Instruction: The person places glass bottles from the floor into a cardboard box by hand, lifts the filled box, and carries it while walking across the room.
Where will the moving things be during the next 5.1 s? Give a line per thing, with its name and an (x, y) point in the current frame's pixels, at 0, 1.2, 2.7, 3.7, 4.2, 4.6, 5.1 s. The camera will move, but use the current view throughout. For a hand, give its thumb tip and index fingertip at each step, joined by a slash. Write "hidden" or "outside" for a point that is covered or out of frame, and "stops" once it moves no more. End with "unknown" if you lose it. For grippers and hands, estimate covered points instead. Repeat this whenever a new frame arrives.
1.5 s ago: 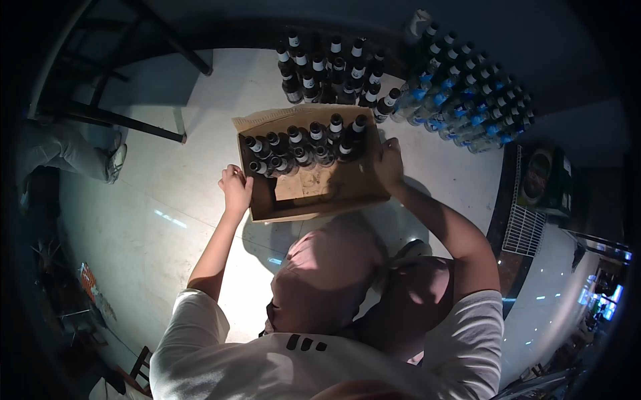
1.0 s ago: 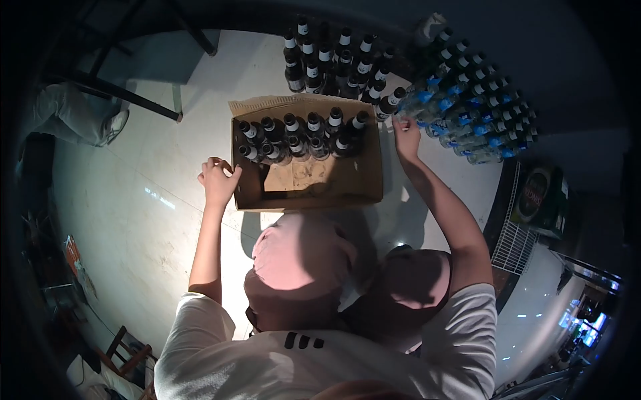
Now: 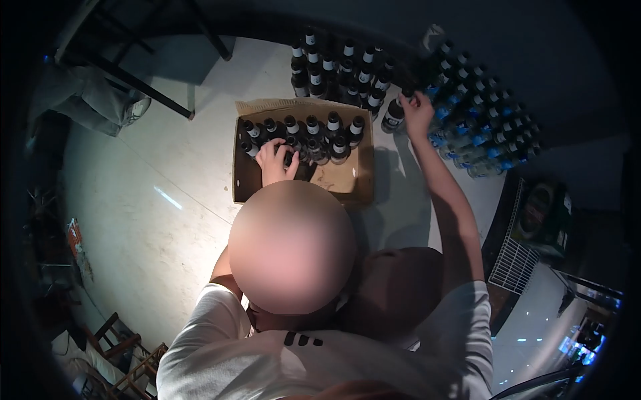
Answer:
brown glass bottle: (395, 113) (359, 139) (353, 154) stops
brown glass bottle: (373, 101) (373, 101) (373, 101) (376, 93) (322, 148) (329, 181) (333, 173)
left hand: (296, 155)/(291, 151) (338, 151)/(333, 134) (317, 156)/(308, 135) (296, 149)/(287, 137) stops
right hand: (401, 96)/(410, 96) (364, 134)/(369, 123) (373, 111)/(384, 104) (376, 89)/(388, 81) (328, 143)/(335, 135) (329, 188)/(321, 176) (339, 178)/(332, 167)

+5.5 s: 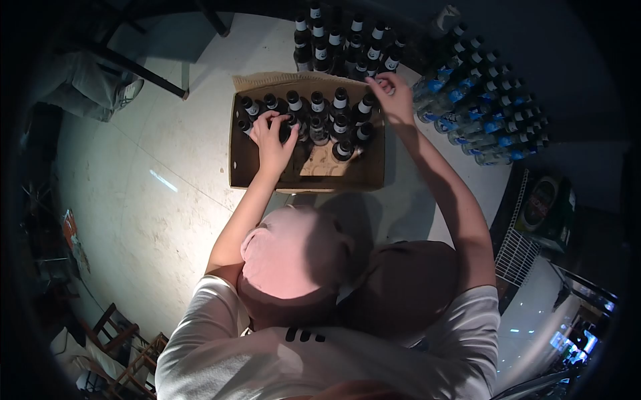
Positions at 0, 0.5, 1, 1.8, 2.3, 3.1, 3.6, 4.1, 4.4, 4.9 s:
brown glass bottle: (359, 70) (357, 71) (359, 72) (366, 145) (356, 167) stops
brown glass bottle: (388, 66) (388, 66) (388, 66) (388, 66) (388, 66) (388, 66) (385, 72) (390, 69) (413, 78) (386, 128)
right hand: (364, 84)/(373, 81) (358, 70)/(370, 61) (361, 68)/(371, 60) (384, 140)/(386, 122) (370, 172)/(361, 158) (368, 109)/(383, 96) (386, 61)/(400, 56) (394, 61)/(405, 54) (418, 83)/(427, 66) (393, 129)/(399, 103)

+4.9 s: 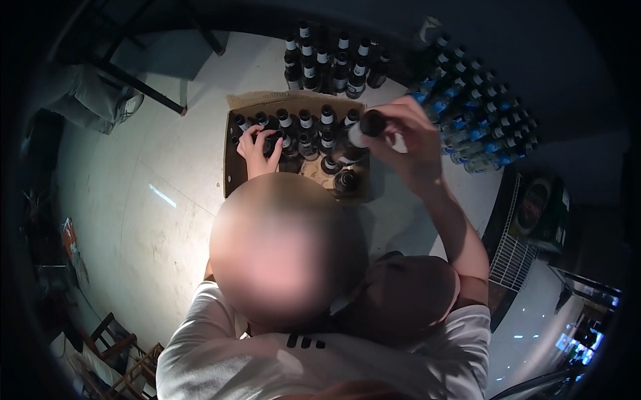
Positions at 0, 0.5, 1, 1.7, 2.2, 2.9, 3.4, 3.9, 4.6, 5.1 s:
brown glass bottle: (355, 140) (294, 164) (304, 163) stops
brown glass bottle: (339, 80) (339, 80) (339, 80) (326, 83) (327, 78) (263, 140) (282, 163) stops
brown glass bottle: (311, 79) (311, 79) (311, 79) (311, 79) (311, 79) (311, 79) (311, 79) (311, 79) (306, 79) (289, 52)
left hand: (280, 141)/(272, 132) (276, 160)/(271, 147) (279, 148)/(277, 135) (283, 94)/(271, 85) (277, 92)/(268, 83) (242, 75)/(231, 71) (262, 67)/(250, 63) (263, 70)/(252, 66) (272, 73)/(264, 69) (258, 71)/(251, 66)
right hand: (364, 140)/(367, 116) (298, 167)/(296, 154) (307, 172)/(302, 155) (317, 78)/(332, 72) (319, 68)/(329, 57) (265, 137)/(269, 116) (283, 170)/(277, 153) (279, 144)/(288, 128) (304, 70)/(315, 65) (286, 47)/(292, 38)

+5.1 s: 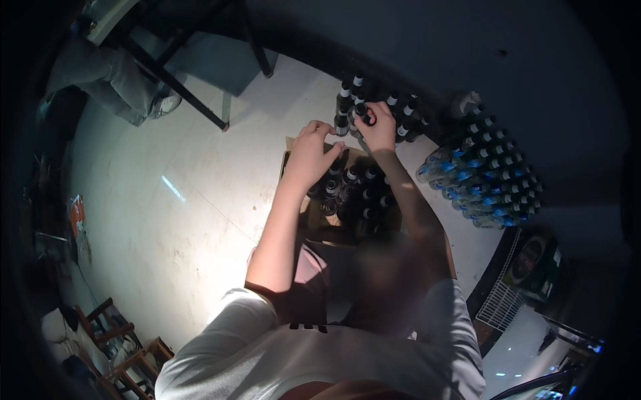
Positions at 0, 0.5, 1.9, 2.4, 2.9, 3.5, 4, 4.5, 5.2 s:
brown glass bottle: (359, 122) (315, 186) (299, 199) stops
brown glass bottle: (342, 123) (342, 123) (342, 123) (343, 125) (341, 101) (291, 176) (291, 210) (294, 217) (284, 210)
left hand: (338, 145)/(330, 135) (281, 171)/(281, 162) (349, 125)/(339, 121) (348, 116)/(336, 111) (345, 100)/(335, 94) (300, 192)/(287, 179) (295, 222)/(286, 208) (299, 226)/(294, 213) (287, 204)/(278, 198)
right hand: (357, 117)/(364, 109) (317, 186)/(318, 171) (361, 169)/(368, 158) (376, 174)/(381, 164) (373, 174)/(377, 164) (373, 186)/(374, 179) (369, 193)/(370, 185) unknown

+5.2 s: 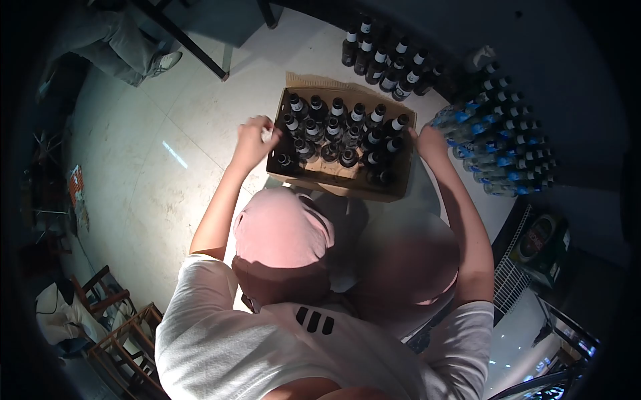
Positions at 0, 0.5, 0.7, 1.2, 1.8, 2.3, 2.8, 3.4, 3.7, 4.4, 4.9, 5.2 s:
open cardboard box: (343, 139) (340, 132) (329, 120) (301, 98) stops
brown glass bottle: (406, 86) (406, 86) (406, 86) (406, 86) (406, 83) (411, 73) (309, 65) (295, 122) (295, 127) (327, 118) stops
brown glass bottle: (391, 79) (391, 79) (391, 79) (391, 79) (391, 79) (391, 79) (391, 79) (391, 79) (391, 79) (391, 79) (391, 77) (400, 59)
left hand: (282, 139)/(273, 133) (276, 119)/(269, 125) (261, 114)/(256, 122) (248, 117)/(246, 126) (244, 114)/(234, 120) (298, 91)/(286, 90) (278, 85)/(269, 81) (263, 80)/(263, 79) (262, 79)/(264, 80) (311, 72)/(311, 71) (324, 116)/(339, 101) (315, 101)/(323, 91)
right hand: (411, 127)/(422, 130) (404, 128)/(409, 132) (390, 106)/(393, 109) (352, 57)/(354, 59) (410, 82)/(419, 80) (414, 62)/(424, 63) (315, 48)/(323, 37) (294, 120)/(289, 109) (298, 128)/(288, 119) (386, 59)/(395, 55) (391, 67)/(400, 61) (399, 50)/(406, 44)

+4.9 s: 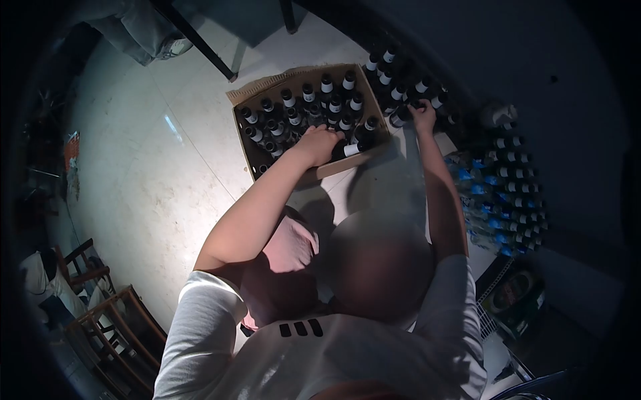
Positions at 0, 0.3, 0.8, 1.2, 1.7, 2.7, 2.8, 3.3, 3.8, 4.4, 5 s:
brown glass bottle: (339, 152) (339, 152) (339, 152) (339, 152) (339, 152) (339, 152) (326, 153) (325, 155) (311, 153) (306, 159) hidden
brown glass bottle: (404, 115) (417, 106) (322, 121) (299, 139) (294, 148) (287, 153) (286, 152) (284, 157) (289, 162) (294, 166) hidden
left hand: (324, 155)/(343, 140) (318, 138)/(328, 128) (323, 137)/(319, 104) (300, 144)/(295, 123) (295, 152)/(289, 135) (286, 159)/(281, 143) (286, 160)/(280, 143) (284, 163)/(279, 148) (288, 166)/(286, 154) (285, 162)/(283, 136) (355, 122)/(343, 103)
right hand: (406, 106)/(416, 101) (419, 98)/(428, 92) (334, 118)/(338, 104) (300, 143)/(300, 127) (348, 144)/(348, 136) (351, 153)/(353, 144) (353, 153)/(354, 145) (351, 155)/(353, 144) (325, 155)/(325, 145) (316, 153)/(336, 137) (397, 96)/(408, 94)

